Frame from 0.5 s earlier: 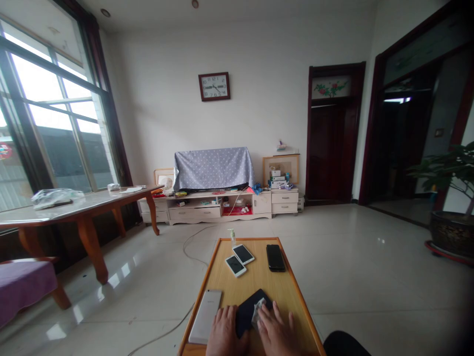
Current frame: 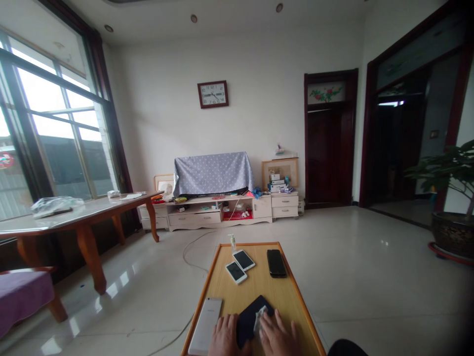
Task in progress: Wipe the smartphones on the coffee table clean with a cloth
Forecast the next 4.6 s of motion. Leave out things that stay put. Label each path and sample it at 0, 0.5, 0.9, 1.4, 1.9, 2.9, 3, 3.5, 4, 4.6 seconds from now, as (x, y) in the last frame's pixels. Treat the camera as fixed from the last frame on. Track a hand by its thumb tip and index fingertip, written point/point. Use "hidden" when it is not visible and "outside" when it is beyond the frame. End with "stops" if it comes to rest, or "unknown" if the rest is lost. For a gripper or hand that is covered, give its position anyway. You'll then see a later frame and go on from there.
small white cloth: (260, 317) (257, 319) (251, 322) (249, 318) (260, 318) (253, 318) (250, 320) (249, 319) (250, 314) (246, 312)
left hand: (244, 345)/(239, 319) (243, 347)/(239, 321) (244, 343)/(239, 322) (242, 345)/(239, 322) (242, 354)/(242, 321) (246, 347)/(240, 325) (246, 346)/(240, 325) stops
right hand: (262, 331)/(256, 318) (259, 334)/(252, 322) (252, 338)/(246, 326) (250, 333)/(244, 321) (262, 332)/(256, 319) (255, 330)/(250, 320) (251, 336)/(245, 325) (249, 333)/(244, 323) (252, 327)/(246, 315) (248, 324)/(240, 314)

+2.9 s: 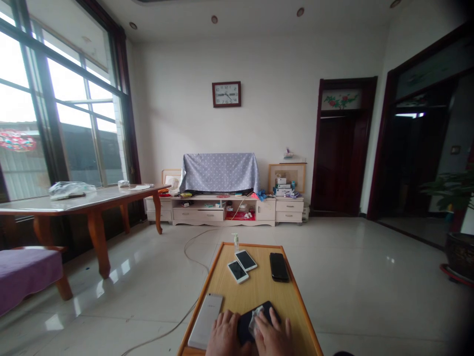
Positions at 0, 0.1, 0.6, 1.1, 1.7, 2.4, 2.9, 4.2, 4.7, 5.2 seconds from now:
small white cloth: (256, 316) (253, 318) (251, 317) (253, 313) (249, 310) (245, 328) (246, 328) (261, 323) (256, 325) (260, 321)
right hand: (258, 329)/(252, 319) (253, 334)/(248, 323) (251, 331)/(246, 321) (255, 326)/(249, 313) (251, 322)/(243, 312) (243, 339)/(235, 331) (244, 338)/(238, 339) (261, 338)/(255, 328) (257, 343)/(251, 329) (259, 338)/(255, 325)

